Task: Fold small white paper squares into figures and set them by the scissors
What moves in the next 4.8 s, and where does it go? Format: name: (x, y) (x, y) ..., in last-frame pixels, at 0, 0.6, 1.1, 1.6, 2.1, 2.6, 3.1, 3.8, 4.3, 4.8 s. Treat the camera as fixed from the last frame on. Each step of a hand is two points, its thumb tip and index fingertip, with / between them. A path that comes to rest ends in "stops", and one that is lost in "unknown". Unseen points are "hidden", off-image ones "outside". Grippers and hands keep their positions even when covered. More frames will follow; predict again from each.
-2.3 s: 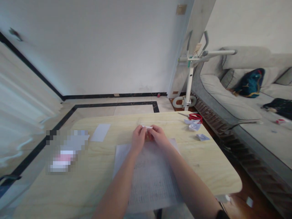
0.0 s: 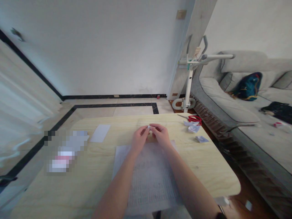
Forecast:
left hand: (149, 129)/(150, 127) (148, 127)/(148, 129) (146, 127)/(147, 130) (147, 127)/(148, 131) (146, 127)/(147, 132) stops
right hand: (150, 127)/(149, 126) (149, 128)/(148, 127) (150, 128)/(148, 128) (150, 128)/(148, 129) (150, 128)/(148, 129) (148, 129)/(146, 129) (147, 130)/(145, 130) (147, 130)/(145, 132) (148, 130)/(145, 132) (149, 129)/(149, 135)

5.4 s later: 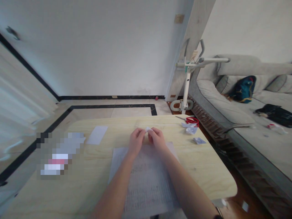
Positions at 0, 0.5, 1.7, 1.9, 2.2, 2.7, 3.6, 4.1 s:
small folded white paper: (147, 130) (146, 132) (146, 132) (146, 132) (147, 132) (147, 133) stops

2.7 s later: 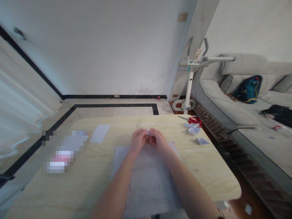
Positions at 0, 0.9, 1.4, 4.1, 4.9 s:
flat off-white paper card: (73, 143) (73, 143) (73, 143) (51, 136) (72, 142)
left hand: (147, 131)/(144, 137) (147, 131)/(145, 138) (147, 131)/(146, 138) (35, 142)/(32, 137) (62, 146)/(63, 143)

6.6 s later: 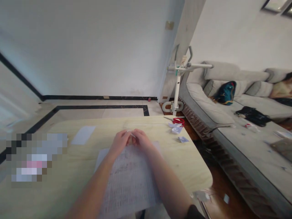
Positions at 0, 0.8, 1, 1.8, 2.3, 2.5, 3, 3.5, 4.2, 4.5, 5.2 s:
left hand: (130, 132)/(128, 140) (130, 131)/(130, 140) (129, 131)/(129, 140) (130, 130)/(131, 131) (131, 130)/(132, 129) (132, 131)/(133, 129) (131, 130)/(133, 129) (131, 129)/(132, 130) (131, 130)/(133, 133) (131, 131)/(133, 131) (132, 132)/(133, 127)
right hand: (131, 132)/(132, 138) (133, 131)/(134, 136) (132, 131)/(134, 137) (134, 130)/(135, 134) (134, 130)/(135, 135) (135, 130)/(135, 135) (134, 129)/(135, 135) (134, 128)/(136, 130) (134, 129)/(135, 129) (134, 130)/(134, 129) (134, 130)/(132, 127)

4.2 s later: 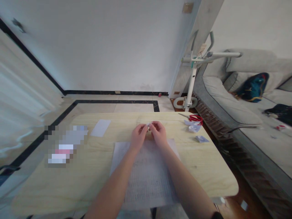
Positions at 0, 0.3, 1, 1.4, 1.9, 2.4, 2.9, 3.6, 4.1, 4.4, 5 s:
left hand: (147, 126)/(149, 129) (147, 127)/(149, 126) (148, 127)/(149, 123) (148, 127)/(149, 123) (145, 127)/(145, 121) (147, 128)/(148, 122) (145, 129)/(147, 122) (147, 128)/(147, 132) (147, 127)/(147, 131) (147, 127)/(148, 130) (144, 125)/(147, 126)
right hand: (150, 124)/(150, 125) (150, 125)/(150, 125) (150, 125)/(147, 123) (150, 125)/(148, 122) (150, 128)/(147, 123) (150, 128)/(150, 123) (150, 129)/(149, 126) (150, 128)/(149, 125) (149, 128)/(148, 130) (149, 127)/(148, 130) (151, 127)/(149, 125)

